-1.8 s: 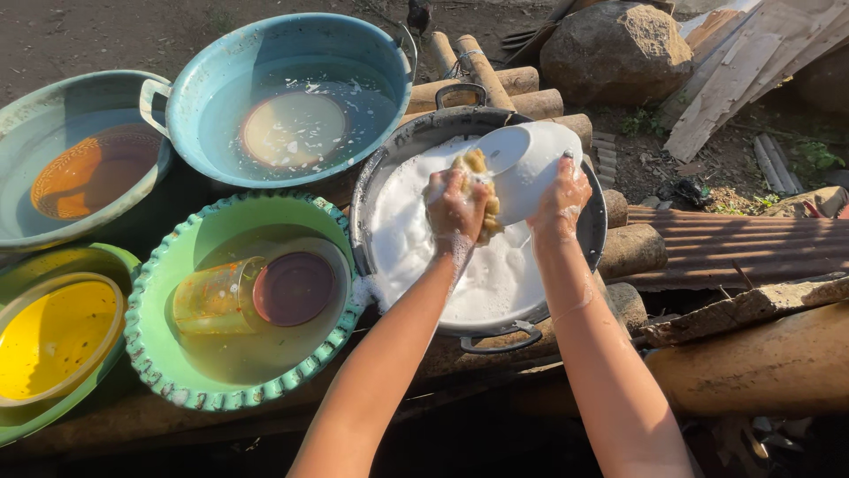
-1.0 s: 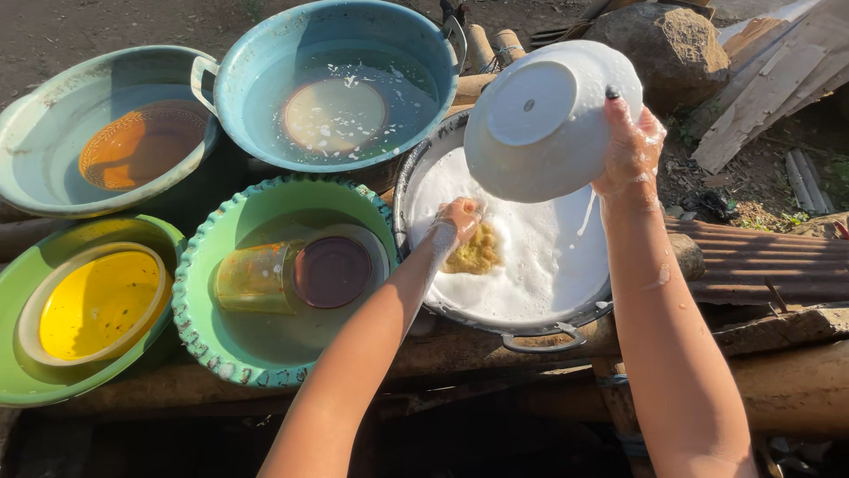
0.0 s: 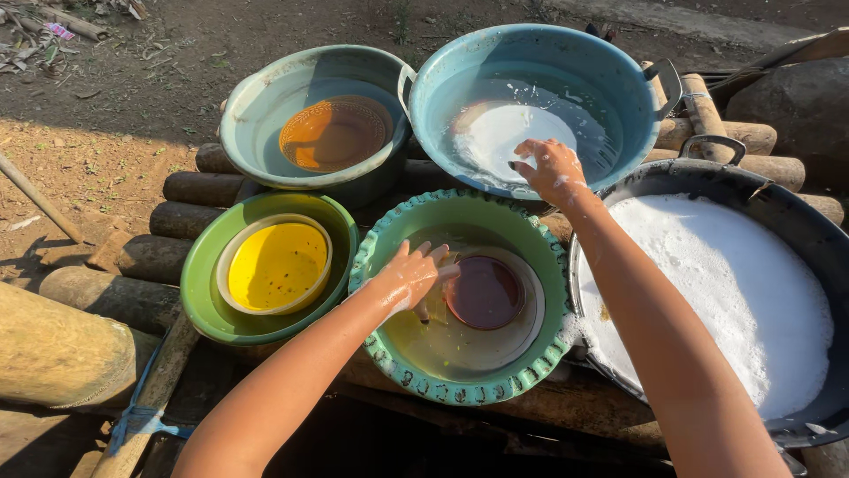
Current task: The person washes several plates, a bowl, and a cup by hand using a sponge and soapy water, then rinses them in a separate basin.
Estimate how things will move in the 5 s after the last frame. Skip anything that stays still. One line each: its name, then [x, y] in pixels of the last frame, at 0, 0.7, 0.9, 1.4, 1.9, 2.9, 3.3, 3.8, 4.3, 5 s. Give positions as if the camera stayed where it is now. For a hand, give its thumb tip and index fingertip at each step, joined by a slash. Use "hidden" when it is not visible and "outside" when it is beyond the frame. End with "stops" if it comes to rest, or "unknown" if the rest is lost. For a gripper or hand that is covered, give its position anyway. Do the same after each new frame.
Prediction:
white plate with thin rim line: [486, 319] [486, 319] [486, 319] [486, 312] [498, 287] [727, 274] [713, 261] [731, 256] [749, 250] [744, 241]
yellow sponge: [604, 309] [604, 309] [604, 309] [604, 309] [604, 309] hidden hidden hidden hidden [710, 298]
clear yellow-stained plastic cup: [424, 295] [425, 273] [419, 270] [431, 298] stops
round reddish-brown lid: [482, 292] [482, 289] [468, 276] [427, 263] [433, 280] [426, 336] stops
left hand: [421, 319]/[462, 266] [430, 277]/[410, 260] [403, 263]/[397, 262] [433, 303]/[428, 264] [437, 321]/[437, 281] [609, 293]/[622, 262] [680, 283]/[677, 255] [651, 302]/[646, 284] [640, 305]/[633, 305] [690, 251]/[667, 263]
right hand: [517, 166]/[520, 152] [483, 269]/[480, 251] [476, 255]/[490, 254] [496, 243]/[498, 236] [517, 247]/[527, 241] [726, 272]/[736, 261] [709, 262]/[695, 257] [715, 255]/[697, 257] [720, 251]/[710, 243] [755, 232]/[715, 230]

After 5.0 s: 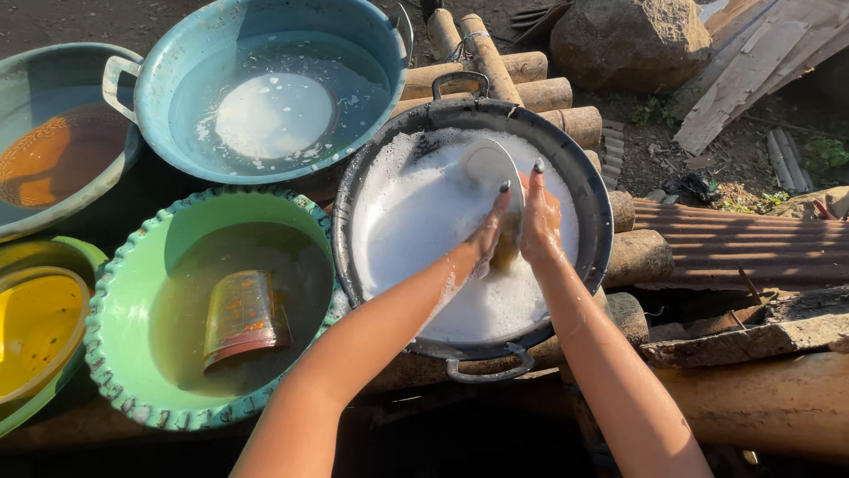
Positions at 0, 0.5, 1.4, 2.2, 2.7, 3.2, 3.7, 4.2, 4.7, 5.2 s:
white plate with thin rim line: [497, 189] [458, 189] [521, 185] [499, 187] [497, 183] [430, 231] [456, 208] [474, 211] stops
yellow sponge: [504, 244] [441, 246] [505, 164] [431, 141] [454, 182] [528, 156] [501, 229] [437, 274] [413, 295] [413, 295]
left hand: [501, 200]/[499, 214] [422, 178]/[437, 177] [515, 191]/[511, 158] [476, 148]/[440, 133] [496, 192]/[498, 166] [545, 208]/[557, 178] [535, 238]/[533, 213] [455, 245]/[445, 243] [435, 142]/[426, 138] [429, 143]/[427, 142]
right hand: [538, 173]/[513, 177] [529, 173]/[519, 178] [543, 160]/[532, 159] [569, 156]/[551, 149] [568, 154]/[536, 160] [555, 204]/[533, 184] [560, 201]/[542, 186] [570, 194]/[567, 164] [585, 209]/[568, 179] [581, 211]/[565, 179]

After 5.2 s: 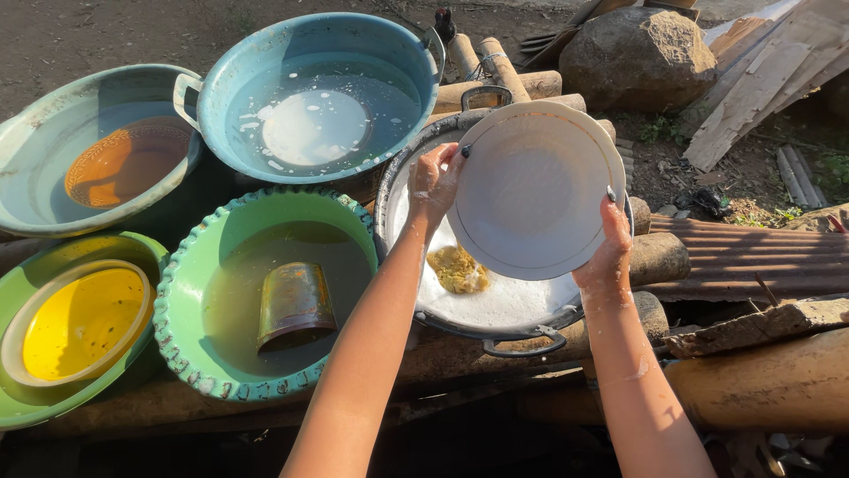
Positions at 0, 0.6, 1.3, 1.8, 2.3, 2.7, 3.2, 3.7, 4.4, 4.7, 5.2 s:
white plate with thin rim line: [535, 190] [547, 195] [539, 189] [490, 150] [372, 127] [285, 136] stops
clear yellow-stained plastic cup: [296, 299] [296, 299] [296, 299] [296, 299] [296, 299] [296, 299] [284, 283] [259, 264] [285, 267] [232, 269] [213, 266]
round reddish-brown lid: [297, 339] [297, 339] [297, 339] [297, 339] [297, 339] [297, 339] [285, 324] [241, 239] [137, 361] stops
yellow bowl with cream rim: [77, 323] [77, 323] [77, 323] [77, 323] [77, 323] [172, 292] [120, 272] [99, 207] [116, 213] [111, 217] [109, 207]
left hand: [468, 147]/[463, 147] [448, 167]/[446, 157] [522, 187]/[498, 151] [455, 231]/[449, 195] [213, 242]/[195, 216] [146, 325]/[107, 312] [66, 282]/[51, 269] [59, 204]/[33, 180] [80, 206]/[46, 175] [65, 214]/[26, 183] [54, 203]/[17, 175]
right hand: [608, 203]/[590, 178] [607, 205]/[592, 183] [595, 176]/[580, 164] [619, 143]/[599, 128] [454, 90]/[448, 93] [420, 112]/[449, 101] [358, 306]/[336, 276] [355, 194]/[357, 185] [390, 270]/[388, 272] [362, 234]/[365, 233] [364, 207]/[363, 221]

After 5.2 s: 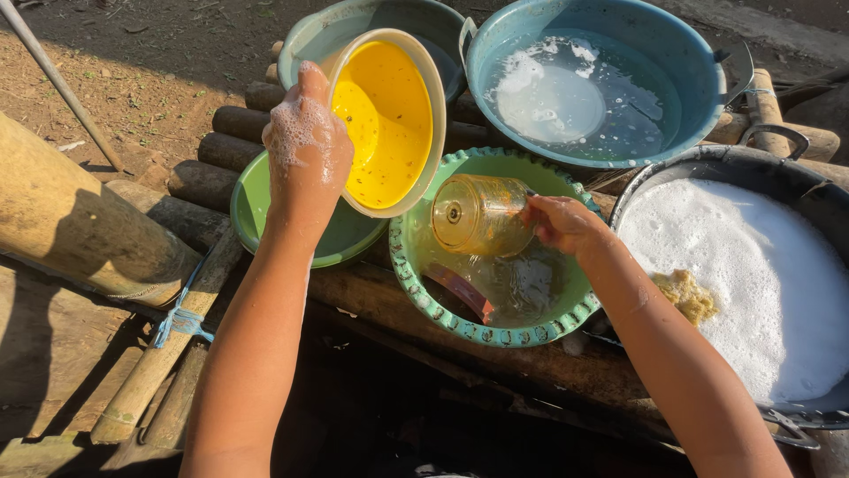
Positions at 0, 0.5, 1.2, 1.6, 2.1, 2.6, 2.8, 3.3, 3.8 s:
clear yellow-stained plastic cup: [482, 215] [532, 231] [532, 231] [532, 231] [532, 231] [532, 231] hidden hidden hidden
yellow bowl with cream rim: [381, 123] [472, 172] [482, 258] [488, 252] [466, 250] [479, 244] [485, 240] [479, 252] [477, 251]
smooth green plastic basin: [310, 207] [310, 207] [310, 207] [310, 207] [310, 207] [310, 207] [310, 207] [323, 198] [278, 146]
left hand: [327, 105]/[315, 71] [435, 147]/[442, 124] [434, 223]/[426, 210] [428, 252]/[424, 247] [453, 284]/[457, 266] [461, 276]/[467, 266] [456, 245]/[467, 237] [266, 226]/[230, 218] [262, 152]/[245, 127]
right hand: [534, 196]/[529, 210] [550, 200]/[560, 198] [532, 266]/[532, 230] [519, 219]/[512, 201] [484, 214]/[476, 192] [475, 191]/[467, 186] [498, 191]/[486, 178] [510, 210]/[526, 209] [521, 222]/[525, 194]

